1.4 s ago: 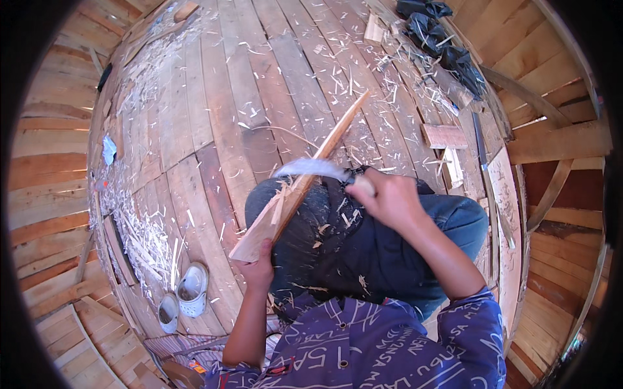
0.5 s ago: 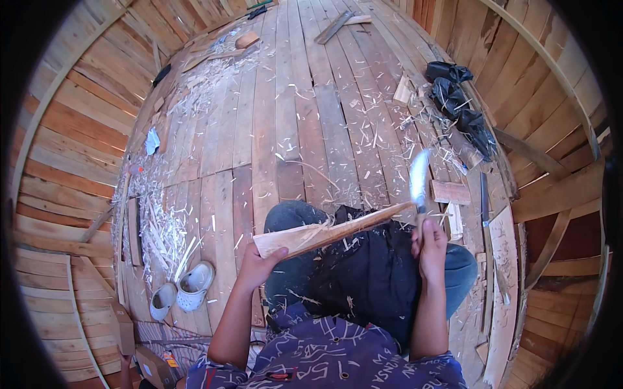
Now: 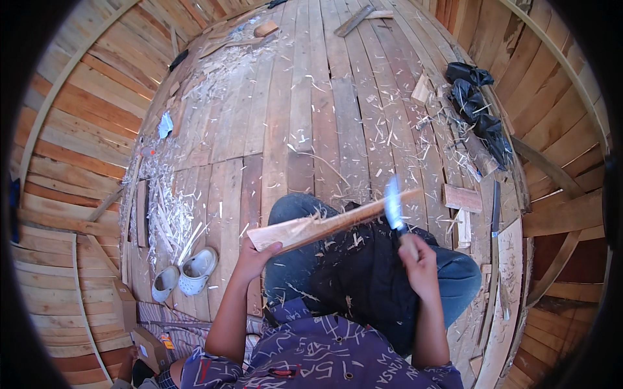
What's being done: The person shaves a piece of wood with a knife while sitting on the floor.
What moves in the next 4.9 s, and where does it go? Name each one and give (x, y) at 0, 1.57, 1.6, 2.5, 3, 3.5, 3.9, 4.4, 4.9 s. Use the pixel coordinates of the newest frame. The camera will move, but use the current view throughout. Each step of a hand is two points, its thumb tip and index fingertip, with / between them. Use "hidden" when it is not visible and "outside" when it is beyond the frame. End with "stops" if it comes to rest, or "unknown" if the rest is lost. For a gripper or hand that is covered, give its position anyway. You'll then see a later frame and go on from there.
curved knife with wooden handle: (397, 220) (374, 228) (392, 214) (358, 238) (361, 233) (371, 227) (340, 245) (341, 240) (366, 223)
right hand: (394, 252)/(398, 240) (387, 253)/(390, 245) (399, 245)/(399, 239) (380, 260)/(385, 241) (374, 259)/(378, 245) (377, 260)/(382, 248) (368, 264)/(372, 252) (366, 263)/(371, 248) (365, 260)/(370, 246)

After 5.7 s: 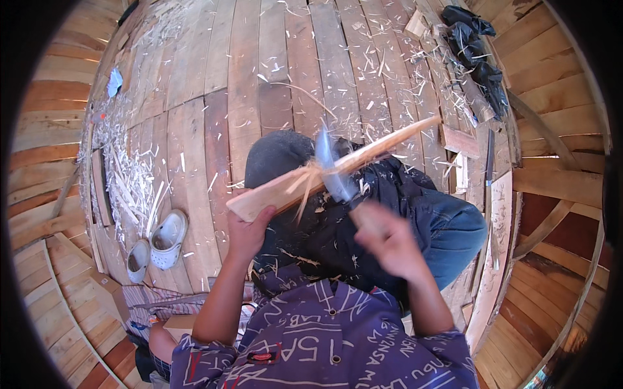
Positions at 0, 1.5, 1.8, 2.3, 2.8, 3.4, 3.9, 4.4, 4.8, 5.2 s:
curved knife with wooden handle: (343, 189) (333, 198) (358, 186) (338, 203) (400, 162) (449, 160) (450, 180) (406, 185) (379, 215) (392, 166)
long tapered piece of wood: (328, 173) (330, 168) (326, 163) (321, 158) (310, 160) (332, 191) (343, 186) (344, 188) (331, 163) (333, 166)
left hand: (269, 207)/(260, 198) (271, 209)/(253, 198) (269, 204)/(262, 192) (256, 201)/(246, 187) (247, 210)/(232, 193) (268, 234)/(263, 219) (267, 235)/(268, 221) (270, 233)/(268, 219) (276, 227)/(268, 216) (274, 227)/(269, 217)
right hand: (361, 232)/(362, 206) (363, 229)/(359, 212) (385, 215)/(381, 201) (374, 228)/(366, 215) (409, 197)/(411, 181) (428, 211)/(428, 195) (430, 226)/(429, 213) (421, 221)/(417, 207) (405, 245)/(404, 228) (418, 201)/(418, 185)

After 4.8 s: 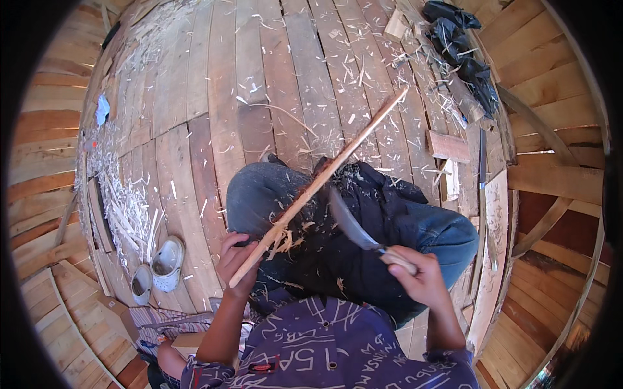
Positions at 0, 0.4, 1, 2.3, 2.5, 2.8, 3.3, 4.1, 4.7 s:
curved knife with wooden handle: (364, 239) (374, 190) (348, 205) (343, 209) (329, 238) (411, 169) (342, 217) (413, 187) (392, 201)
long tapered piece of wood: (314, 187) (317, 190) (319, 196) (324, 200) (326, 200) (325, 198) (324, 202) (326, 203) (333, 204)
right hand: (391, 268)/(391, 250) (402, 226)/(404, 207) (388, 220)/(372, 235) (380, 231)/(372, 230) (362, 253)/(351, 262) (395, 218)/(388, 212) (375, 242)/(371, 234) (404, 237)/(397, 230) (408, 241)/(401, 236)

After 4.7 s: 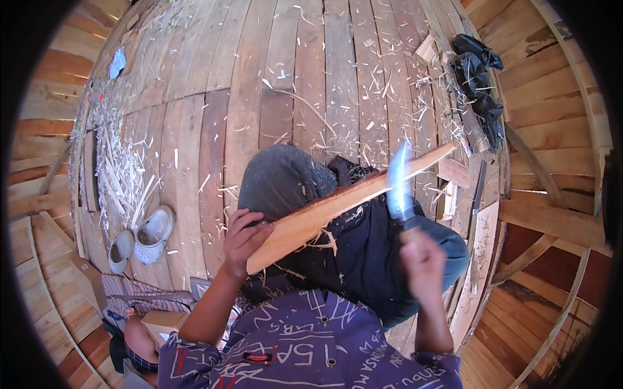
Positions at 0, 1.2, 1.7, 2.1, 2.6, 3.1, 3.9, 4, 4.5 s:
curved knife with wooden handle: (401, 206) (354, 227) (364, 222) (343, 226) (334, 230) (333, 221) (431, 185) (461, 181) (334, 219)
long tapered piece of wood: (344, 200) (346, 206) (345, 202) (342, 199) (342, 199) (338, 193) (336, 186) stops
right hand: (412, 244)/(404, 240) (384, 252)/(379, 246) (396, 248)/(374, 257) (367, 255)/(353, 262) (357, 258)/(345, 263) (344, 255)/(338, 263) (425, 218)/(419, 210) (445, 211)/(436, 205) (351, 245)/(336, 245)

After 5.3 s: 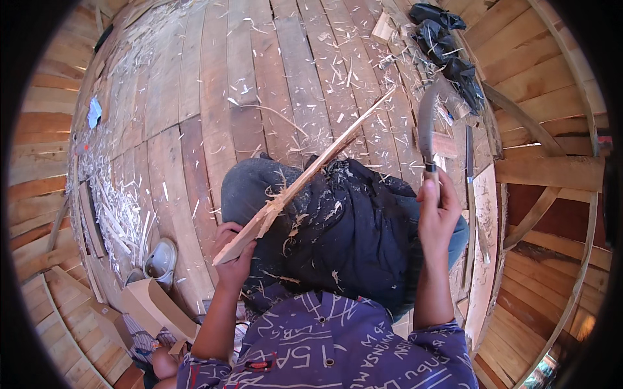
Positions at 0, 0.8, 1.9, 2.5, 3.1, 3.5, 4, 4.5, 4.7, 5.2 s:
curved knife with wooden handle: (427, 151) (389, 146) (424, 141) (402, 156) (374, 189) (372, 195) (417, 161) (407, 168) (451, 166) (377, 171)
long tapered piece of wood: (302, 181) (304, 189) (304, 186) (306, 191) (301, 194) stops
left hand: (255, 242)/(248, 238) (248, 241)/(237, 239) (242, 239)/(234, 228) (237, 239)/(229, 221) (233, 238)/(224, 220) (235, 234)/(229, 219) (241, 231)/(236, 216) (241, 227)/(238, 214) (239, 226)/(235, 211) (238, 232)/(235, 218)
right hand: (423, 184)/(425, 172) (398, 181)/(390, 177) (427, 172)/(429, 160) (390, 201)/(386, 192) (390, 213)/(389, 204) (391, 215)/(384, 213) (400, 196)/(398, 193) (409, 194)/(414, 186) (439, 190)/(445, 181) (368, 214)/(363, 214)

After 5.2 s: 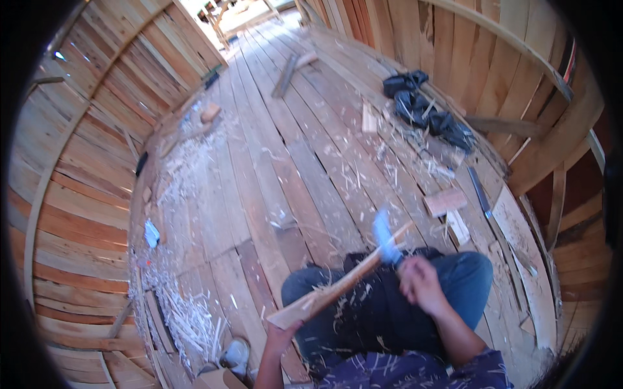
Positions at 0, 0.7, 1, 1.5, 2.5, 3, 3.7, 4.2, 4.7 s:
curved knife with wooden handle: (391, 252) (383, 272) (379, 272) (354, 297) (373, 274) (362, 286) (366, 279) (371, 271) (368, 274)

